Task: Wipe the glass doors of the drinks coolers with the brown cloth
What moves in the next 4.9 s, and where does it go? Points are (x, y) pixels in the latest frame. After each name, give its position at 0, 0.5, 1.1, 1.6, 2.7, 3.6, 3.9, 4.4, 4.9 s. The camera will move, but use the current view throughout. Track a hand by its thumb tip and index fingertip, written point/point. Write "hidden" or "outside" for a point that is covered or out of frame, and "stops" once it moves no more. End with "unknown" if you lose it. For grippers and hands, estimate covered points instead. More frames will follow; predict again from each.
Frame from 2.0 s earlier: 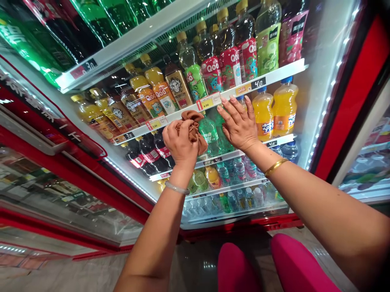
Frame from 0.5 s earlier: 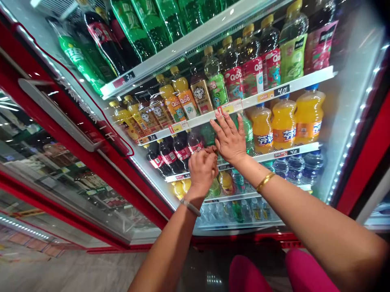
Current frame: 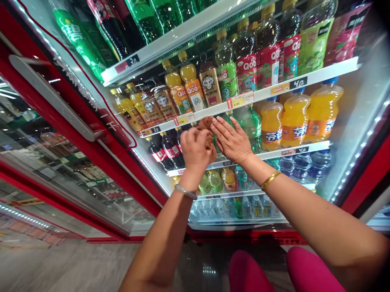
brown cloth: (205, 130) (191, 131) (198, 134) (208, 164) (195, 148) (182, 150) (185, 152) (191, 160) (189, 159)
left hand: (204, 143)/(206, 132) (191, 140)/(192, 130) (197, 142)/(198, 133) (206, 162)/(209, 157) (194, 152)/(193, 145) (179, 152)/(178, 145) (183, 158)/(184, 150) (188, 166)/(192, 160) (189, 166)/(188, 157)
right hand: (217, 140)/(210, 125) (218, 140)/(210, 126) (218, 140)/(208, 124) (204, 141)/(195, 126) (203, 144)/(196, 129) (195, 146)/(191, 129) stops

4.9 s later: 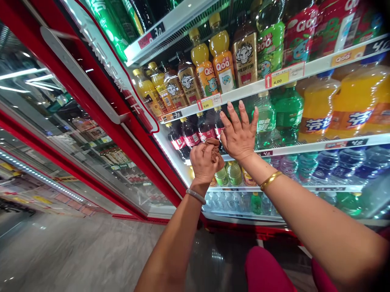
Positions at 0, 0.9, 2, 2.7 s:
brown cloth: (213, 147) (175, 140) (246, 186) outside
left hand: (212, 154)/(211, 145) (173, 140)/(166, 134) (235, 159)/(237, 159) (285, 65)/(280, 22)
right hand: (222, 132)/(219, 114) (222, 132)/(219, 114) (238, 203)/(232, 168) (337, 3)/outside

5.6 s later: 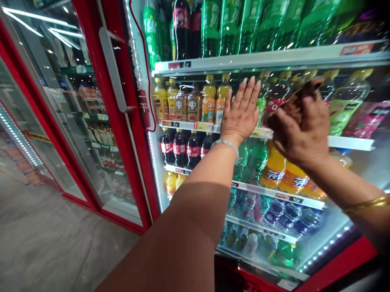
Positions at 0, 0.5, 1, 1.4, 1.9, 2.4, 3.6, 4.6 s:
brown cloth: hidden (294, 81) (291, 91) (281, 94) (281, 87) (268, 106) (266, 93) (263, 130)

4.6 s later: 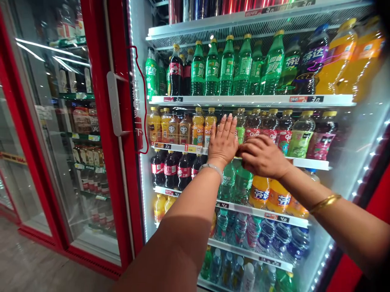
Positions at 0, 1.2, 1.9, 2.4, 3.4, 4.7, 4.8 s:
brown cloth: (244, 154) (250, 139) (235, 163) (245, 181) (243, 184) (264, 227) (256, 235)
left hand: (234, 137)/(235, 118) (233, 137)/(235, 119) (233, 136)/(235, 118) (232, 186)/(235, 170) (233, 190)/(235, 177) (232, 229)/(233, 216) (232, 230)/(233, 217)
right hand: (243, 161)/(241, 157) (247, 146)/(247, 140) (240, 172)/(236, 168) (245, 189)/(241, 184) (241, 195)/(241, 190) (252, 233)/(254, 228) (246, 239)/(248, 233)

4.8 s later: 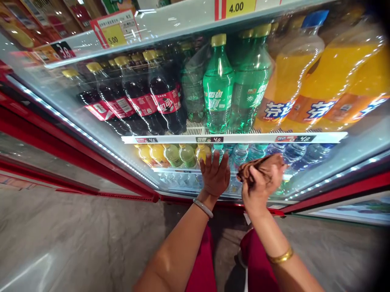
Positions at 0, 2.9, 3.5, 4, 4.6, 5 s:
brown cloth: (258, 168) hidden (291, 177) (246, 171) (199, 170) (195, 168)
left hand: (226, 167)/(225, 156) (268, 174)/(270, 158) (237, 173)/(237, 161) (206, 173)/(199, 160) (186, 171)/(176, 158) (174, 170)/(163, 157)

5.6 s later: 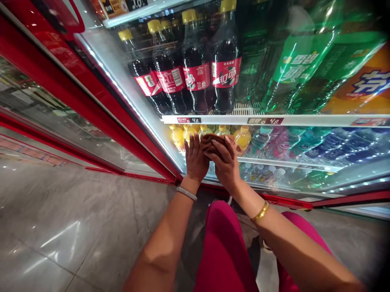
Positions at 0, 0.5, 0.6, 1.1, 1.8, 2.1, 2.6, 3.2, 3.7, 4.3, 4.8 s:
brown cloth: (211, 143) (192, 141) (185, 134) (179, 128) (162, 97) (153, 132) (107, 110) outside hidden hidden hidden
left hand: (205, 150)/(203, 136) (191, 150)/(191, 137) (187, 149)/(187, 135) (178, 147)/(176, 129) (160, 138)/(157, 117) (160, 140)/(155, 124) (123, 123)/(110, 101) (13, 64)/outside unknown
right hand: (217, 155)/(208, 152) (201, 153)/(190, 152) (199, 147)/(186, 146) (192, 142)/(179, 141) (174, 125)/(160, 119) (159, 145)/(146, 144) (121, 124)/(95, 120) (6, 34)/outside unknown

